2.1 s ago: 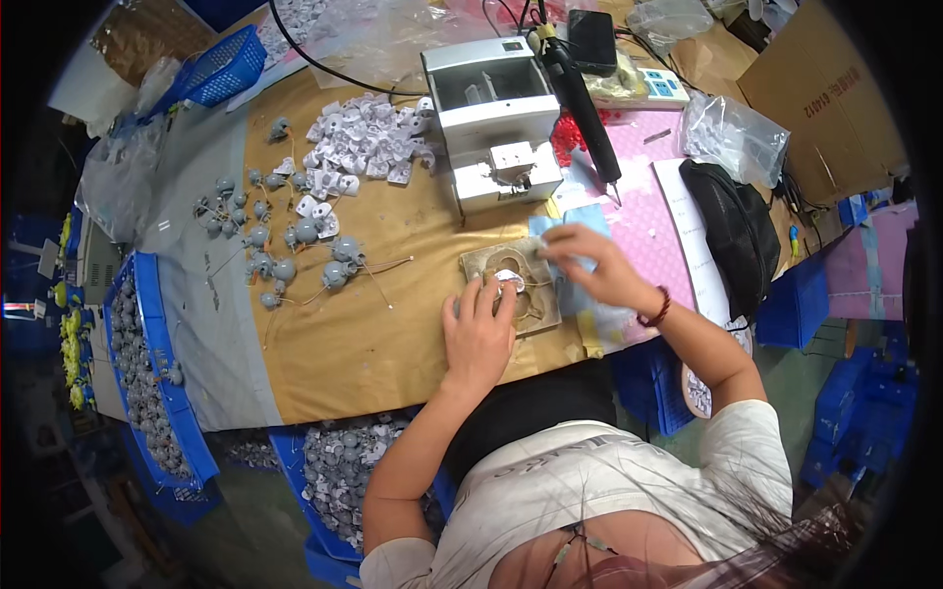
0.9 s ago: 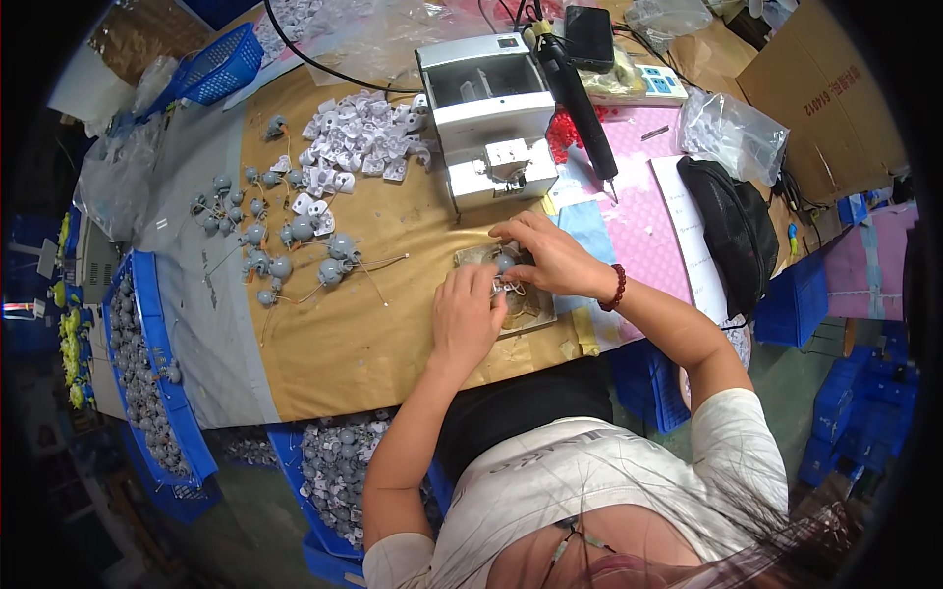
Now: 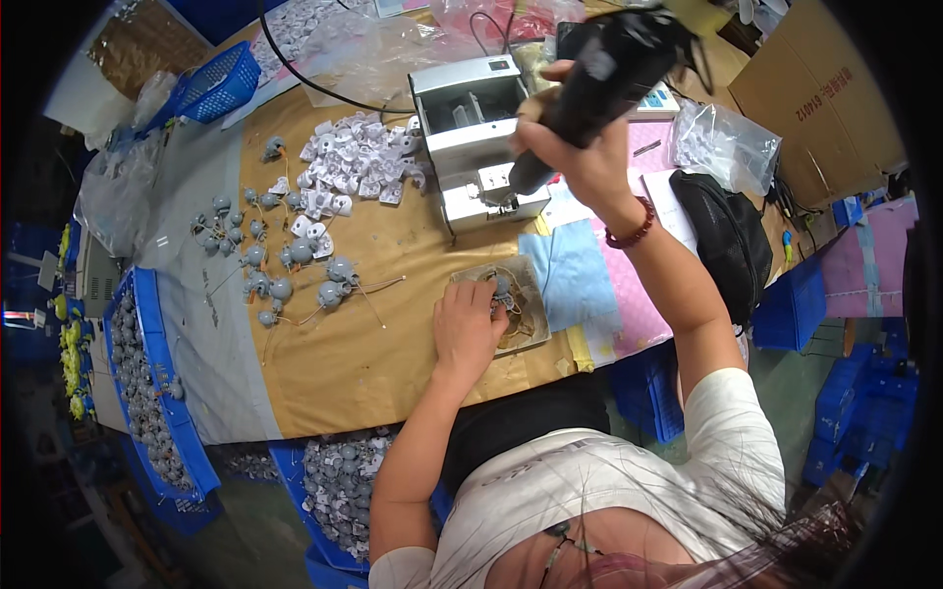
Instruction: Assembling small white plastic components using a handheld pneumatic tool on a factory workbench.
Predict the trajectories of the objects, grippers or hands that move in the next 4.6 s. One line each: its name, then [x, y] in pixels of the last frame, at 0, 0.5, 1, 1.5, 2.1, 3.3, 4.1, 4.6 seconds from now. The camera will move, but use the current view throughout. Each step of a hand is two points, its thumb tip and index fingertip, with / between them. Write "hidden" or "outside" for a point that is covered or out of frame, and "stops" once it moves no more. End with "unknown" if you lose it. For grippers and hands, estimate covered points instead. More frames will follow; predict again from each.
black electric screwdriver: [601, 85] [501, 129] [527, 204] [522, 231] [531, 256] [560, 124] stops
left hand: [498, 309]/[491, 286] [496, 308]/[488, 286] [495, 309]/[488, 289] [497, 310]/[485, 298] [496, 308]/[488, 291] [496, 312]/[488, 290] [367, 320]/[359, 303] [409, 231]/[409, 205]
right hand: [518, 136]/[534, 71] [463, 193]/[464, 138] [477, 265]/[474, 196] [480, 286]/[477, 227] [479, 307]/[479, 263] [499, 229]/[489, 236] [545, 212]/[547, 204] [566, 227]/[568, 223]

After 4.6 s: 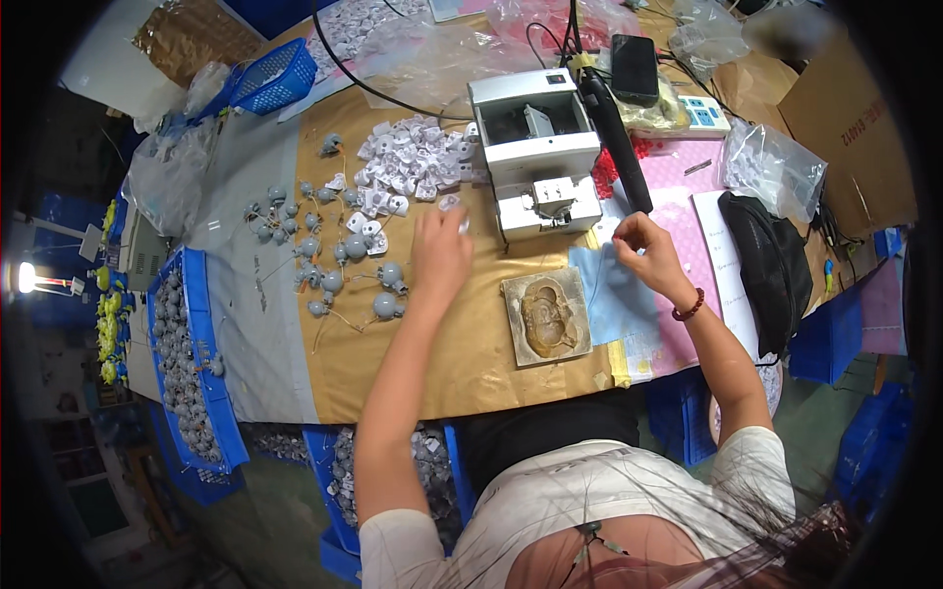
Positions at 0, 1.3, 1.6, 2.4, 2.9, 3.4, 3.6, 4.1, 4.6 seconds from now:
grey round plastic part with string: [386, 305] [389, 309] [342, 317] [522, 374] [534, 370] [600, 290] [600, 292] [598, 296] [575, 269]
small white plastic shell: [452, 208] [542, 309] stops
left hand: [461, 236]/[463, 211] [408, 314]/[381, 292] [380, 320]/[344, 289] [540, 363]/[537, 352] [547, 366]/[547, 354] [527, 352]/[532, 330] [534, 346]/[539, 316] stops
right hand: [615, 243]/[618, 239] [553, 327]/[547, 315] [553, 321]/[549, 293] [553, 328]/[542, 315] [561, 327]/[549, 316] [565, 337]/[558, 322] [570, 336]/[553, 325] [603, 306]/[597, 291] [576, 282]/[571, 267]

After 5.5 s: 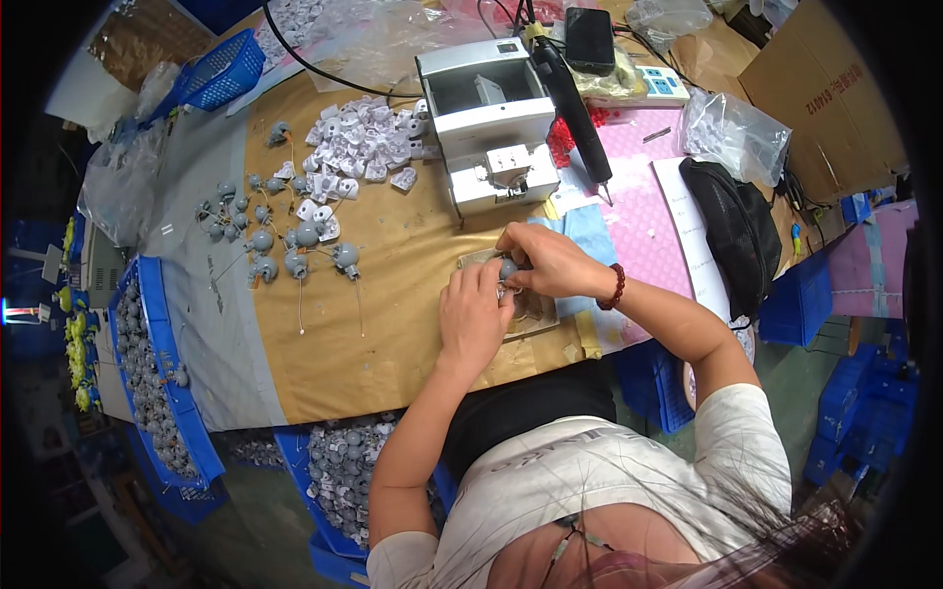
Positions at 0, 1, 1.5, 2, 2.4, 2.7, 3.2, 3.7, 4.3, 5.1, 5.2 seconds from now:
black electric screwdriver: [572, 109] [586, 48] [509, 132] [525, 192] [539, 244] [536, 238] [572, 108] stops
left hand: [505, 294]/[498, 269] [507, 292]/[501, 268] [507, 292]/[500, 271] [504, 293]/[494, 279] [511, 295]/[499, 281] [504, 294]/[494, 278] [506, 299]/[498, 276] [508, 297]/[500, 273] [508, 293]/[504, 273] [344, 360]/[339, 346] [337, 307]/[332, 294]
right hand: [514, 284]/[503, 250] [503, 100]/[526, 77] [477, 204]/[477, 141] [485, 251]/[481, 183] [492, 285]/[486, 230] [493, 283]/[486, 228] [569, 180]/[570, 153] [491, 240]/[489, 229] [491, 210]/[491, 220] [560, 194]/[558, 182] [560, 193]/[558, 182]

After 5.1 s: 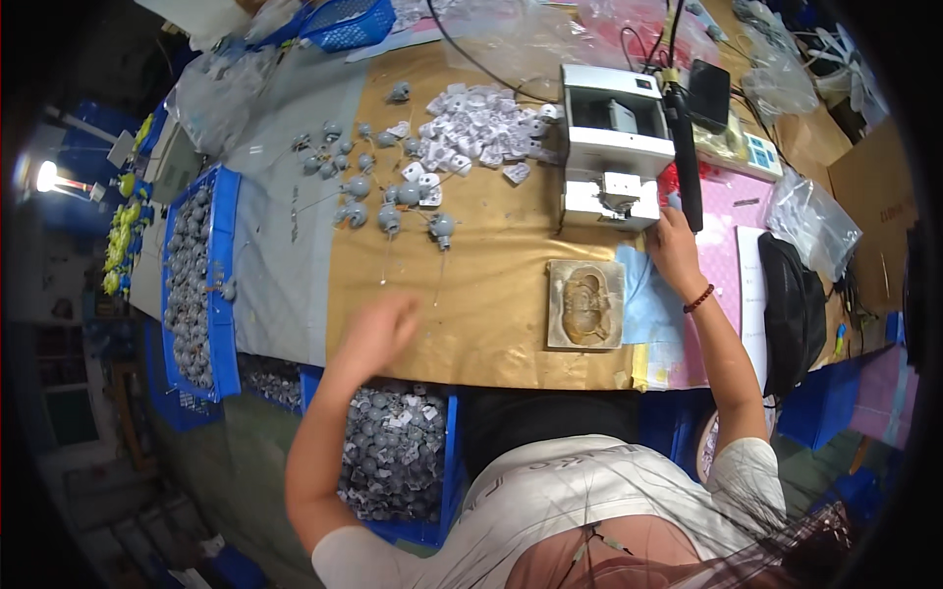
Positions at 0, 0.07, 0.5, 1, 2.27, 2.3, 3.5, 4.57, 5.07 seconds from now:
grey round plastic part with string: [408, 193] [408, 193] [408, 193] [408, 193] [408, 193] [408, 193] [551, 344] [645, 287] [619, 264]
small white plastic shell: hidden hidden [457, 222] [477, 228] [580, 296] stops
left hand: [412, 323]/[411, 308] [423, 271]/[420, 258] [450, 233]/[446, 219] [480, 245]/[484, 226] [572, 305]/[573, 270] [569, 300]/[566, 262] [563, 346]/[558, 331] [566, 330]/[581, 302] [566, 331]/[584, 303]
right hand: [650, 231]/[652, 219] [651, 229]/[652, 219] [664, 235]/[663, 228] [667, 250]/[662, 252] [586, 309]/[596, 302] [585, 311]/[593, 302] [600, 309]/[597, 301] [637, 304]/[627, 277] [615, 274]/[609, 254]

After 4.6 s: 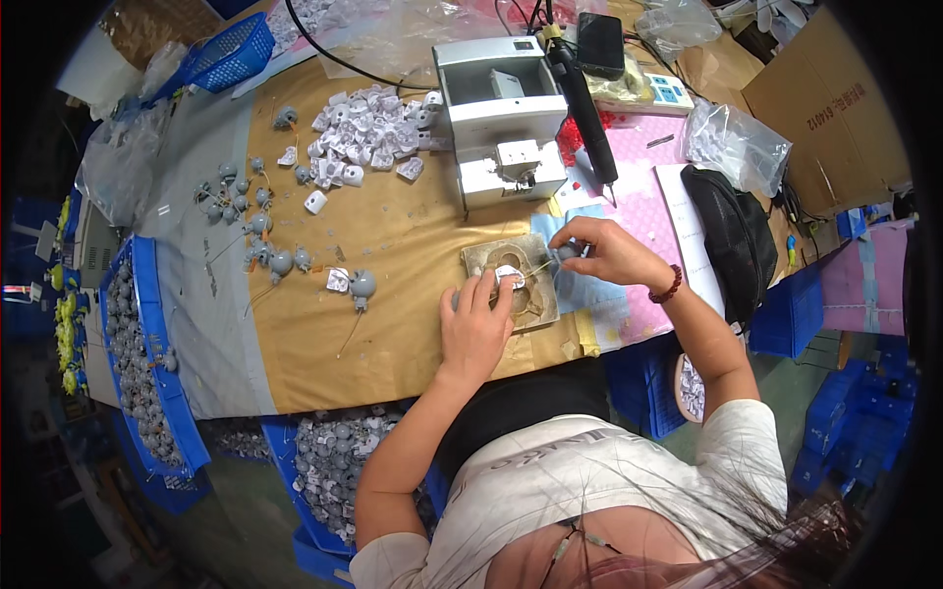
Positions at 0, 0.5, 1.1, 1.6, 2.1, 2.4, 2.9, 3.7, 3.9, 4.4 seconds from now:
black electric screwdriver: [582, 110] [582, 110] [582, 110] [582, 110] [582, 110] [582, 110] [582, 110] [608, 60] [530, 55] [538, 169]
grey round plastic part with string: [569, 252] [535, 234] [527, 327] [572, 268] [523, 260] [512, 260] [511, 261] [514, 259] [510, 261] hidden
left hand: [499, 315]/[506, 283] [499, 315]/[509, 283] [502, 313]/[510, 284] [502, 313]/[508, 282] [499, 311]/[509, 286] [500, 309]/[507, 289] [510, 292]/[508, 263] [512, 287]/[509, 262] [511, 288]/[507, 263] [508, 287]/[501, 273]
right hand: [566, 270]/[548, 246] [533, 245]/[523, 227] [547, 310]/[525, 287] [565, 286]/[556, 266] [524, 267]/[524, 258] [511, 276]/[522, 257] [513, 272]/[520, 231] [527, 105]/[550, 75] [481, 96]/[501, 73] [485, 238]/[494, 170]

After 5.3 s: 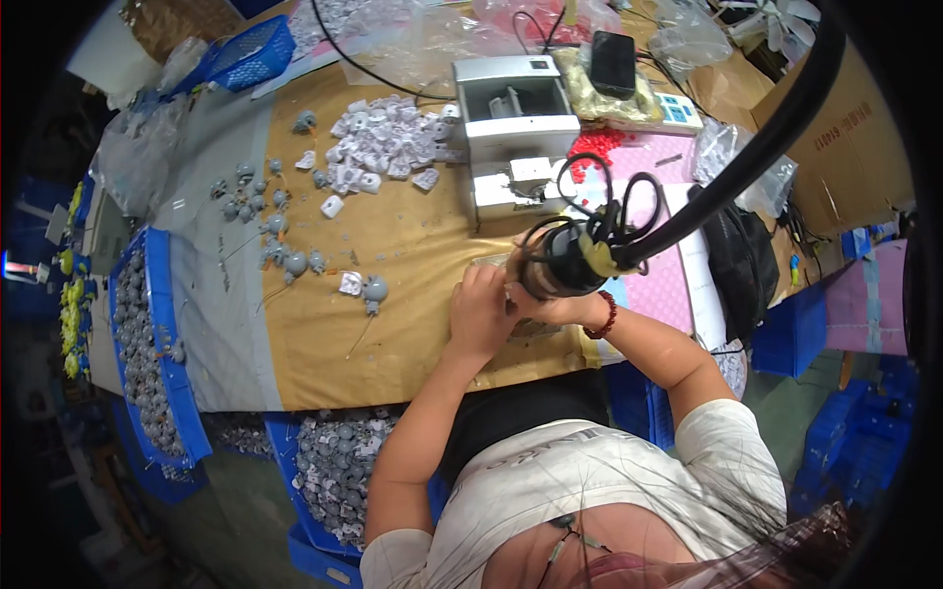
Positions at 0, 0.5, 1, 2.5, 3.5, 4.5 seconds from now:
black electric screwdriver: [560, 262] [603, 147] [585, 162] stops
grey round plastic part with string: [374, 289] [374, 289] [374, 289] [374, 289] [374, 289] [482, 351]
small white plastic shell: [351, 283] [351, 283] [351, 283] [482, 292] [514, 289] [513, 293]
left hand: [519, 300]/[509, 278] [516, 298]/[509, 274] [515, 304]/[511, 285] [475, 311]/[469, 288] [470, 306]/[458, 269] [498, 355]/[511, 332]
right hand: [510, 292]/[503, 254] [576, 184]/[594, 156] [523, 249]/[519, 242] [586, 201]/[585, 185] [525, 306]/[525, 296] [532, 301]/[511, 289]

